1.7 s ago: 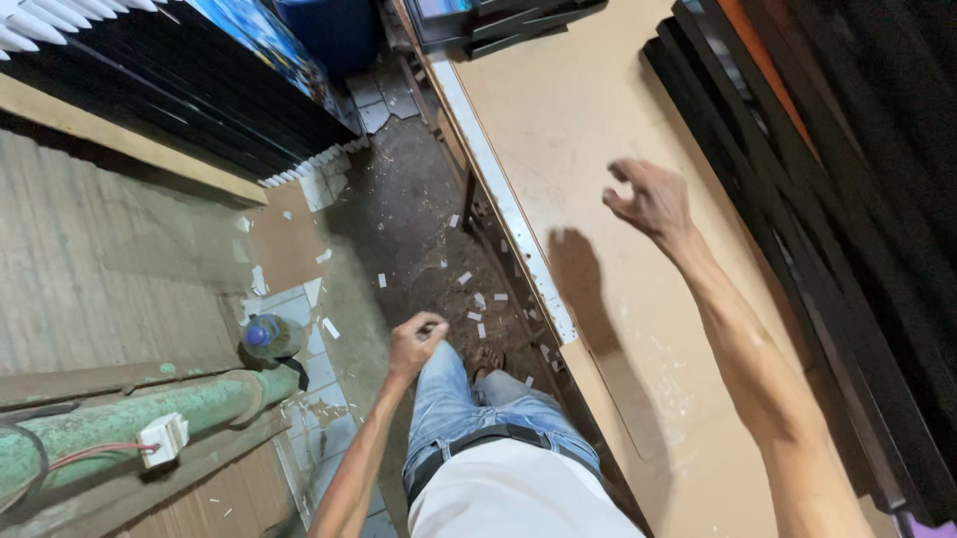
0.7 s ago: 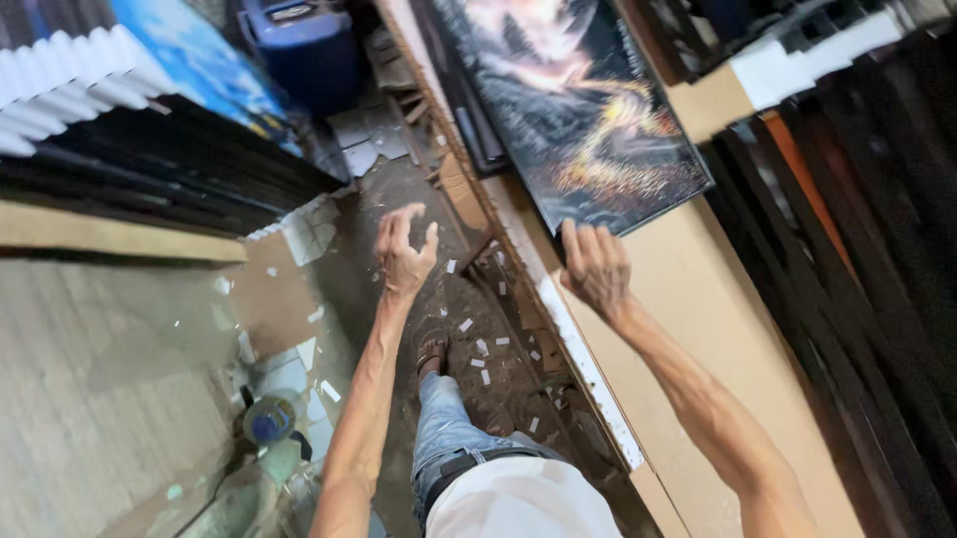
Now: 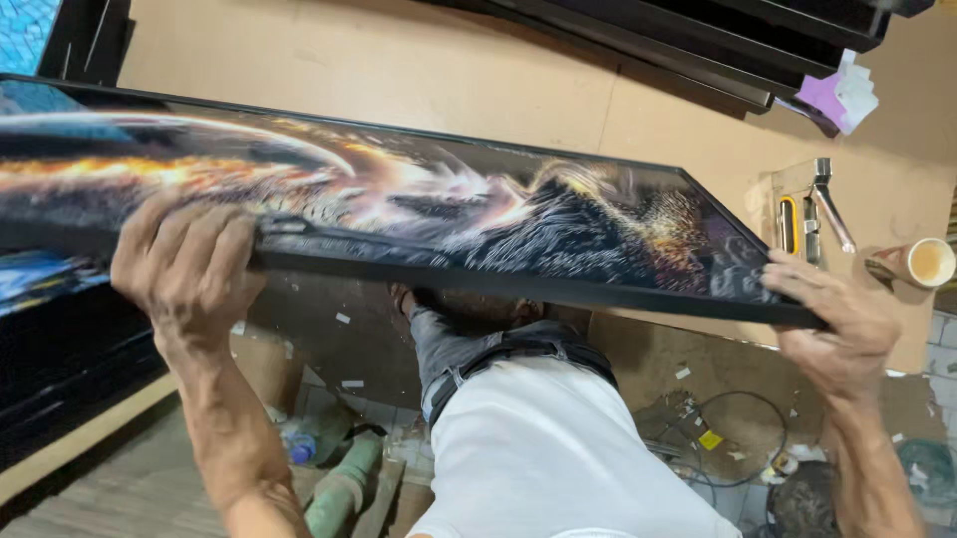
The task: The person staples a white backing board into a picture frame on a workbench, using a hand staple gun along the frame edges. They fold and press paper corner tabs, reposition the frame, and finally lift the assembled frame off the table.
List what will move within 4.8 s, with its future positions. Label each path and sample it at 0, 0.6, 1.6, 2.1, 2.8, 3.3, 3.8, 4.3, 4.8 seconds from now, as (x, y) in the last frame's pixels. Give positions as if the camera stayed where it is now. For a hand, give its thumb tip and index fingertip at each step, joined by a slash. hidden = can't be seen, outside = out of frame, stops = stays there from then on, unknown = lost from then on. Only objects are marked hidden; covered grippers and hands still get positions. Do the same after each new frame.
long black picture frame with white backing: (374, 202) (539, 175) (445, 185) (478, 190) stops
pink and white paper corner tab: hidden hidden hidden (803, 113) (763, 206) (687, 178) (746, 180) (688, 202) (689, 204)
left hand: (230, 227)/(238, 228) (328, 146)/(296, 153) (462, 116)/(433, 89) (468, 154)/(460, 141) (657, 205)/(663, 218) (670, 157)/(662, 159) (724, 156)/(721, 158) (675, 178)/(675, 170) (668, 190)/(666, 184)
right hand: (786, 313)/(772, 276) (874, 254)/(906, 246) (699, 247)/(699, 251) (814, 143)/(826, 123) (818, 237)/(819, 231) (764, 242)/(763, 219) (803, 216)/(815, 206) (708, 228)/(711, 224) (700, 235)/(695, 235)

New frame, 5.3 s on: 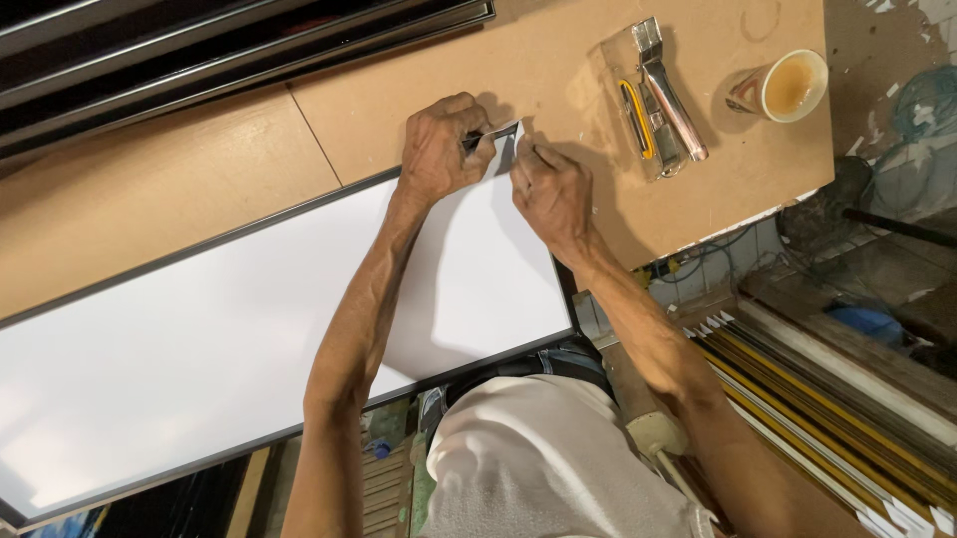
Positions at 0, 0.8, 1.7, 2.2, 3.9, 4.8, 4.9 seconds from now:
long black picture frame with white backing: (277, 314) (277, 314) (277, 314) (277, 314) (277, 314) (249, 310) (231, 292)
metal staple gun with yellow trim: (655, 102) (655, 102) (602, 104) (603, 105) (629, 91) stops
pink and white paper corner tab: (508, 134) (529, 119) (532, 125) (533, 127) (504, 146) (466, 87) (450, 86)
left hand: (483, 142)/(485, 133) (551, 152)/(520, 124) (546, 149)/(526, 131) (546, 151)/(527, 130) (503, 229)/(504, 211) (483, 319)/(499, 300) (465, 313)/(478, 295)
right hand: (519, 159)/(521, 140) (546, 133)/(537, 122) (640, 114)/(638, 96) (641, 106)/(621, 87) unknown

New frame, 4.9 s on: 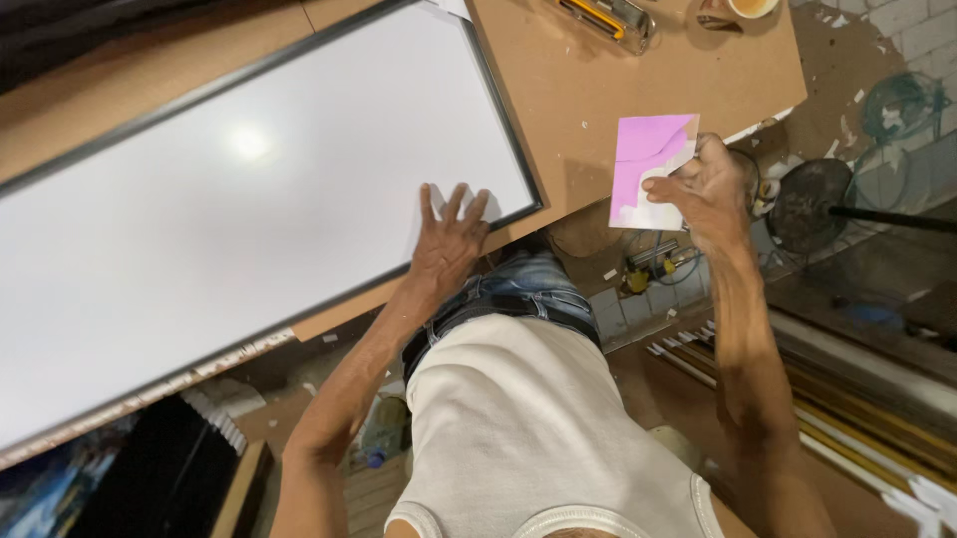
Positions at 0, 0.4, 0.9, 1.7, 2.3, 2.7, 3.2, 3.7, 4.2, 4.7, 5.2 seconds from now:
long black picture frame with white backing: (239, 194) (325, 228) stops
pink and white paper corner tab: (652, 170) (587, 198) (548, 210) (529, 204) (530, 202) (532, 200) (534, 202) (539, 197) (524, 194) (530, 193) (527, 209)
left hand: (467, 246)/(479, 229) (565, 254)/(573, 230) (536, 247)/(532, 239) (514, 242)/(505, 229) (517, 242)/(508, 229) (518, 243)/(508, 229) (520, 244)/(508, 230) (526, 237)/(520, 213) (524, 209)/(518, 208) (525, 208)/(520, 203) (530, 225)/(540, 184)
right hand: (647, 182)/(668, 145) (597, 172)/(592, 156) (574, 188)/(571, 181) (542, 177)/(539, 168) (543, 174)/(538, 163) (544, 175)/(539, 167) (546, 176)/(540, 166) (563, 183)/(531, 168) (529, 192)/(535, 181) (543, 203)/(544, 190) (538, 205)/(547, 201)

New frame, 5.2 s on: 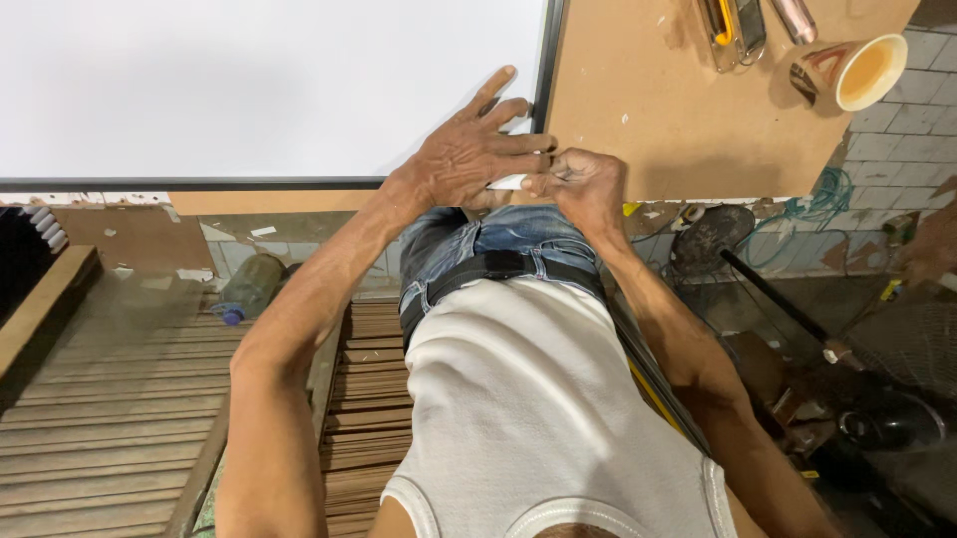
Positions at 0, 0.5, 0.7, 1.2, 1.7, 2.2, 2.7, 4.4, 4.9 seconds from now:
long black picture frame with white backing: (254, 82) (254, 82) (254, 82) (254, 82) (254, 82) (254, 82) (27, 55) (202, 96) (142, 26)
metal staple gun with yellow trim: (740, 27) (740, 27) (707, 55) (593, 219) (584, 210) (658, 132) (667, 133) stops
pink and white paper corner tab: (516, 176) (524, 173) (523, 178) (532, 179) (533, 177) (529, 167) (516, 153) hidden hidden
left hand: (510, 196)/(545, 159) (515, 201)/(528, 181) (508, 203)/(535, 176) (514, 201)/(541, 179) (522, 200)/(546, 175) (517, 187)/(543, 155) (257, 170)/(241, 182) unknown
right hand: (528, 177)/(539, 177) (753, 34)/(761, 27) (711, 71)/(718, 50) (628, 254)/(617, 208) (594, 232)/(596, 191) (649, 170)/(674, 164) outside (482, 236)/(503, 240) (346, 199)/(362, 215)

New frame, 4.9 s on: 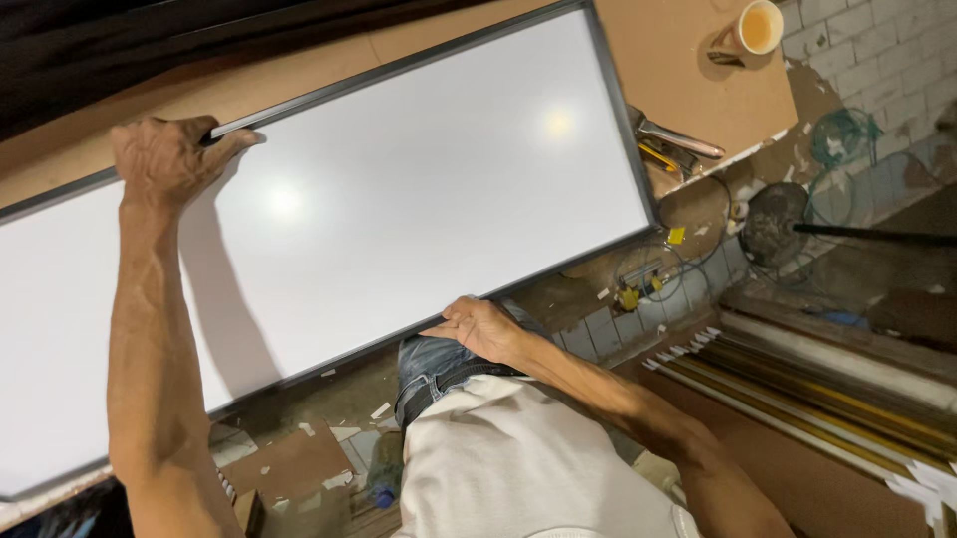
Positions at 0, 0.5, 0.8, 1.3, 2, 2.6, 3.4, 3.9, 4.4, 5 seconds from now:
long black picture frame with white backing: (314, 239) (297, 252) (323, 221) (366, 159) stops
pink and white paper corner tab: hidden hidden hidden outside outside (550, 82) (552, 31) (530, 59) stops
left hand: (277, 137)/(224, 134) (288, 135)/(261, 126) (386, 108)/(370, 93) (433, 161)/(427, 161) (475, 120)/(468, 117) (512, 74)/(516, 79) outside/(525, 2) (508, 36)/(505, 30) (503, 36)/(498, 40) (494, 41)/(490, 57)
right hand: (446, 309)/(462, 313) (563, 276)/(556, 262) (663, 63)/(670, 28) outside outside (575, 128)/(581, 113) (575, 42)/(568, 31) (559, 80)/(558, 73) (555, 86)/(567, 89) (560, 84)/(550, 81)

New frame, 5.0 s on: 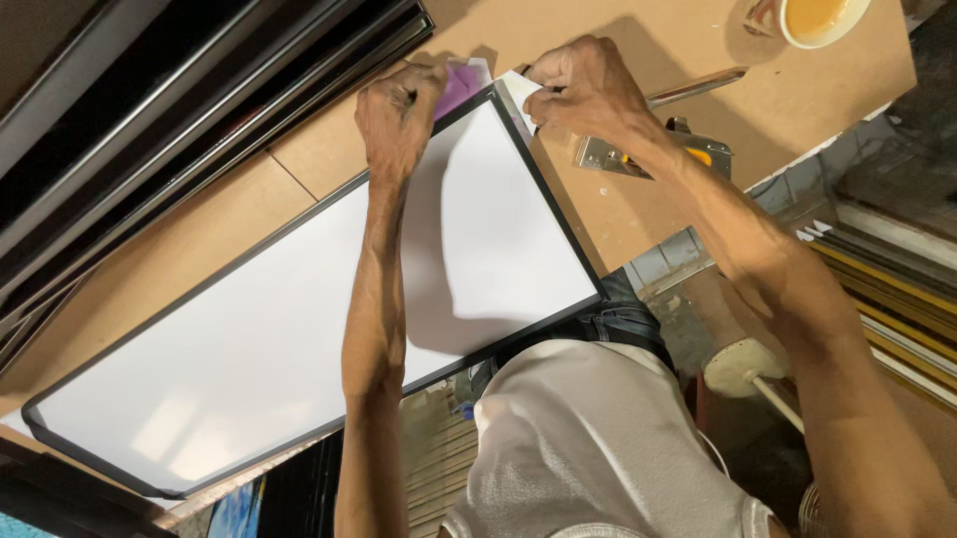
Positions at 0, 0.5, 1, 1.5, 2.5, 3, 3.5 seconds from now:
metal staple gun with yellow trim: (665, 152) (665, 152) (665, 152) (665, 152) (662, 136) (649, 31) outside
pink and white paper corner tab: (490, 87) (492, 86) (500, 89) (498, 83) (497, 73) stops
left hand: (439, 75)/(444, 82) (453, 85)/(448, 88) (494, 110)/(468, 75) (492, 125)/(484, 65) (530, 89)/(498, 73) (533, 78)/(503, 59) (533, 86)/(505, 68)
right hand: (538, 102)/(527, 94) (531, 106)/(523, 92) (516, 106)/(524, 112) (519, 125)/(518, 91) (684, 148)/(697, 90) (709, 81)/outside outside

